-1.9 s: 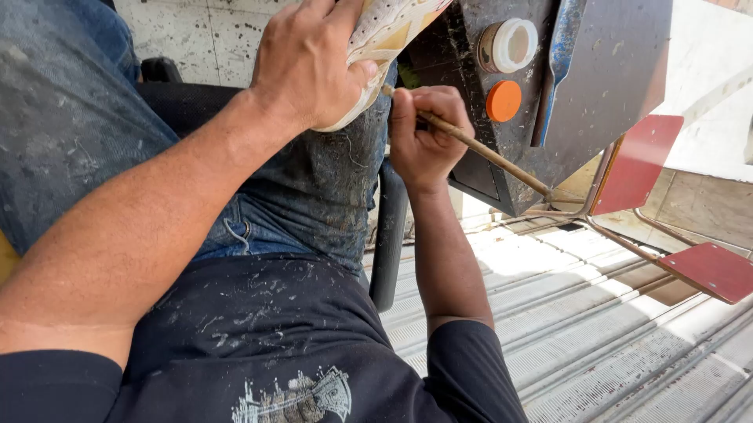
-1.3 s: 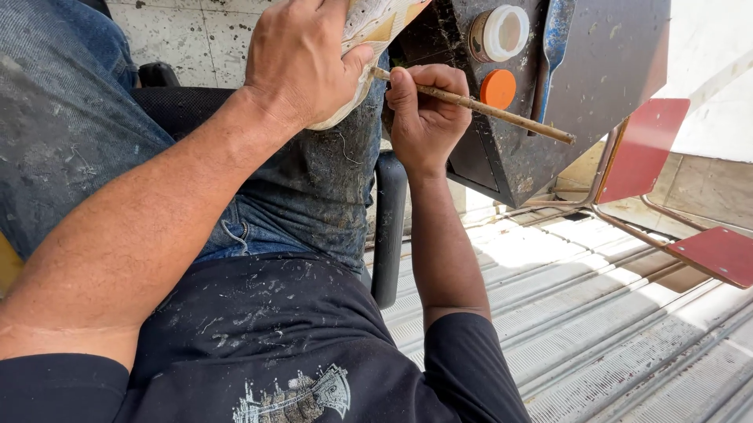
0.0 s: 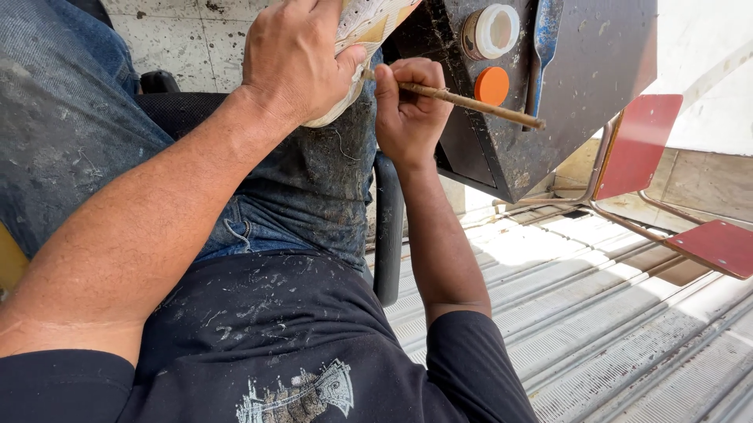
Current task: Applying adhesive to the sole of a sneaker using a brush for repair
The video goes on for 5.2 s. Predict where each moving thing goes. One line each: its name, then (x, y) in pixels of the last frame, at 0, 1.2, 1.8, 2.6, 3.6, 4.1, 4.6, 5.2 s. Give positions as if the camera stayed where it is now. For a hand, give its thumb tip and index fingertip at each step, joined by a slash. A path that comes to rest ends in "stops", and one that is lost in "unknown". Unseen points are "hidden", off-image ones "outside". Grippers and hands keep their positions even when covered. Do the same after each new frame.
white, gold and pink sneaker: (367, 19) (365, 26) (365, 27) (364, 26) (356, 31) (318, 62) (295, 73) (293, 80)
long wooden-handled glue brush: (456, 100) (463, 66) (458, 77) (468, 69) (470, 94) (434, 89) (409, 101) (416, 108)
left hand: (364, 52)/(339, 13) (366, 56)/(341, 19) (366, 56)/(339, 21) (365, 58)/(337, 23) (359, 71)/(335, 44) (330, 130)/(341, 103) (314, 131)/(315, 77) (325, 169)/(323, 110)
right hand: (385, 66)/(399, 78) (374, 77)/(395, 82) (379, 87)/(402, 88) (383, 73)/(405, 78) (409, 123)/(409, 109) (359, 125)/(360, 102) (338, 142)/(337, 102) (341, 156)/(341, 104)

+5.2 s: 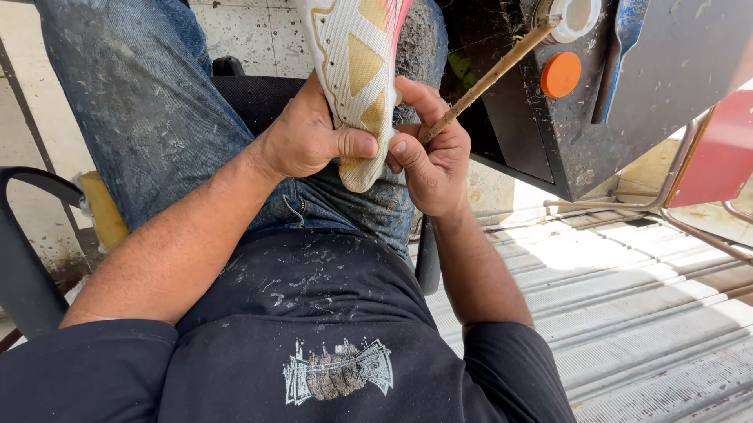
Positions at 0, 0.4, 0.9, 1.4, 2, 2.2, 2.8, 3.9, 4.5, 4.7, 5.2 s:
white, gold and pink sneaker: (356, 59) (355, 61) (354, 47) (339, 27) (345, 19) (365, 10) outside (392, 5) (395, 13) stops
long wooden-handled glue brush: (476, 90) (478, 88) (479, 71) (460, 88) (491, 103) (610, 110) (713, 44) (685, 75) (520, 103) (510, 99) (504, 102)
left hand: (380, 148)/(383, 91) (372, 144)/(385, 96) (378, 107)/(372, 68) (371, 42)/(321, 25) (388, 81)/(322, 15) (395, 61)/outside (426, 70)/outside (411, 48)/outside (408, 48)/outside stops
right hand: (396, 136)/(400, 85) (392, 142)/(397, 90) (391, 121)/(404, 70) (381, 130)/(406, 80) (441, 109)/(427, 90) (555, 83)/(522, 90) (638, 19)/(641, 15) (664, 29)/(658, 20) (440, 78)/(452, 78) (435, 75)/(446, 75) (430, 69)/(435, 76)

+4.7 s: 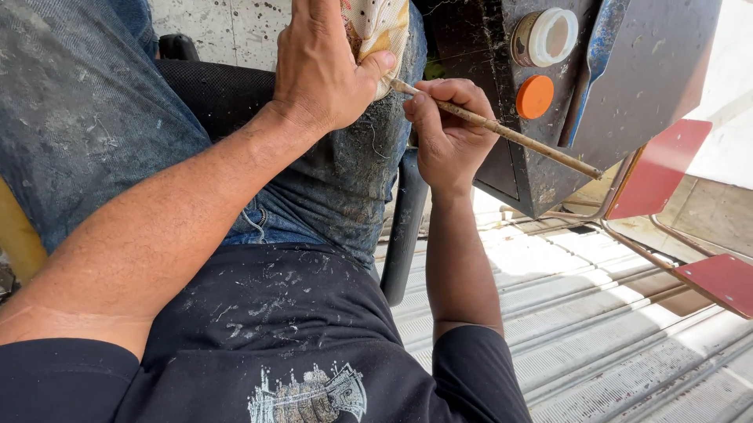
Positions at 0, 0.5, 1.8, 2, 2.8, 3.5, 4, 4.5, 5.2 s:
long wooden-handled glue brush: (494, 127) (490, 130) (449, 167) (424, 189) (433, 183) (436, 181) (473, 154) (432, 181) (439, 189)
right hand: (419, 93)/(431, 95) (415, 88)/(421, 97) (407, 107)/(412, 121) (397, 120)/(401, 135) (399, 119)/(405, 132) (389, 126)/(395, 139) (421, 101)/(424, 112) (400, 117)/(404, 134) (404, 128)/(408, 144)

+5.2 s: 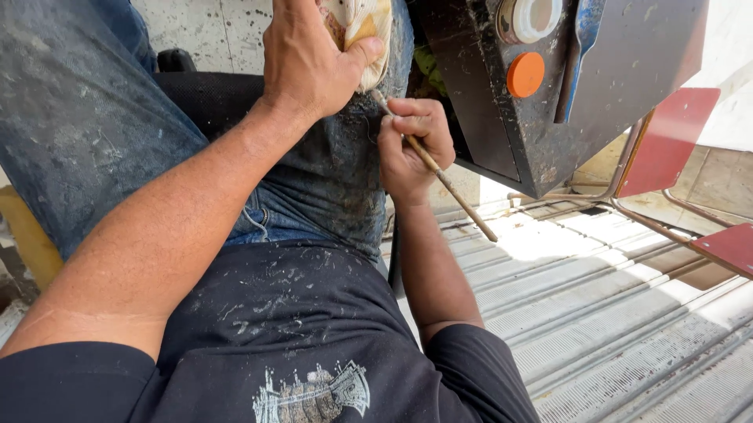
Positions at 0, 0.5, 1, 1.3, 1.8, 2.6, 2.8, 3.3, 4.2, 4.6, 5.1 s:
white, gold and pink sneaker: (359, 16) (361, 13) (358, 9) (359, 7) (359, 6) (359, 8) (359, 4) (356, 6) (356, 5) outside outside
long wooden-handled glue brush: (433, 166) (426, 165) (441, 153) (462, 121) (442, 142) (460, 123) (459, 121) (467, 108) (469, 126) (497, 107) (521, 96)
left hand: (379, 34)/outside (378, 35)/outside (377, 35)/outside (377, 37)/outside (377, 38)/outside (378, 40)/outside (379, 41)/outside (379, 42)/outside (394, 40)/outside (387, 27)/outside (355, 88)/(327, 56)
right hand: (394, 107)/(398, 123) (385, 106)/(388, 120) (392, 95)/(397, 111) (401, 68)/(408, 84) (398, 79)/(402, 95) (401, 78)/(414, 93) (401, 77)/(414, 91) (404, 78)/(418, 85) (414, 75)/(423, 94) (413, 103)/(421, 107) (404, 90)/(447, 63)

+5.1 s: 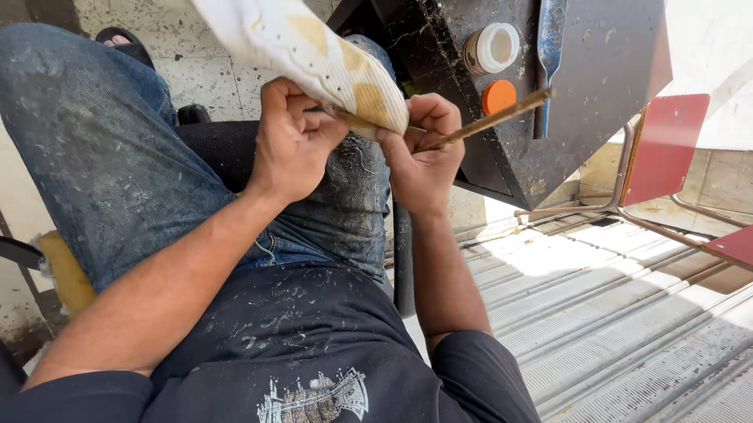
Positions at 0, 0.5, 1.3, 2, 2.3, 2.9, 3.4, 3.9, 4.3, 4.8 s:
white, gold and pink sneaker: (304, 53) (342, 164) (344, 169) (342, 170) (344, 173) (333, 170) (323, 165) (334, 177) (325, 183) (317, 153)
long wooden-handled glue brush: (480, 125) (482, 151) (458, 167) (459, 179) (442, 202) (406, 209) (393, 204) (379, 225) (441, 179) (406, 179)
left hand: (339, 130)/(314, 106) (360, 163)/(357, 149) (368, 158)/(366, 161) (359, 176)/(345, 163) (349, 165)/(345, 160) (345, 165)/(336, 154) (350, 182)/(332, 146) (346, 189)/(314, 173) (323, 167)/(326, 147) (346, 173)/(333, 121)
right hand: (381, 127)/(414, 103) (393, 165)/(399, 143) (384, 167)/(385, 157) (372, 176)/(367, 164) (365, 175)/(363, 163) (359, 177)/(357, 150) (356, 170)/(356, 148) (360, 185)/(365, 168) (373, 190)/(370, 143) (323, 195)/(337, 154)

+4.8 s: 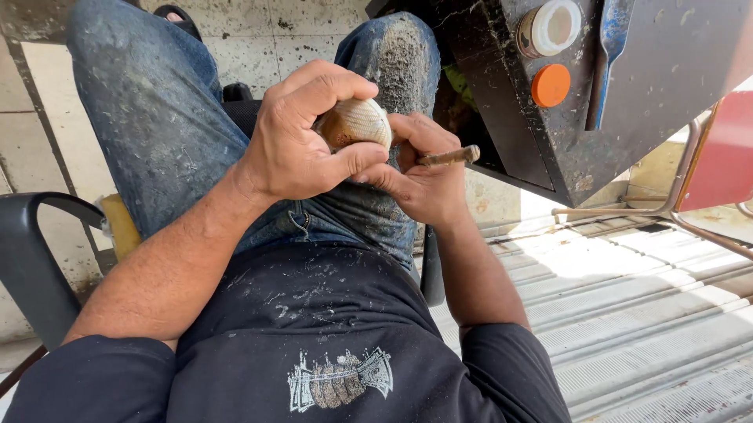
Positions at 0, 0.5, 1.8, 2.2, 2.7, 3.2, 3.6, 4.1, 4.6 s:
white, gold and pink sneaker: (353, 127) (342, 125) (345, 136) (350, 134) (343, 143) (357, 140) (346, 153) (348, 151) (352, 151)
long wooden-handled glue brush: (442, 159) (444, 149) (430, 177) (454, 154) (697, 145) (651, 32) (674, 43) (625, 97) (487, 150)
left hand: (381, 148)/(371, 94) (357, 143)/(361, 85) (369, 152)/(365, 116) (377, 136)/(371, 101) (379, 113)/(373, 85) (392, 106)/(387, 78) (385, 114)/(382, 97) (395, 111)/(394, 99) (395, 115)/(393, 99)
right hand: (357, 171)/(373, 130) (351, 177)/(366, 132) (353, 182)/(365, 145) (387, 168)/(390, 131) (631, 90)/(614, 93) (587, 29)/(595, 25) (618, 30)/(633, 32) (596, 62)/(602, 77) (432, 127)/(442, 134)

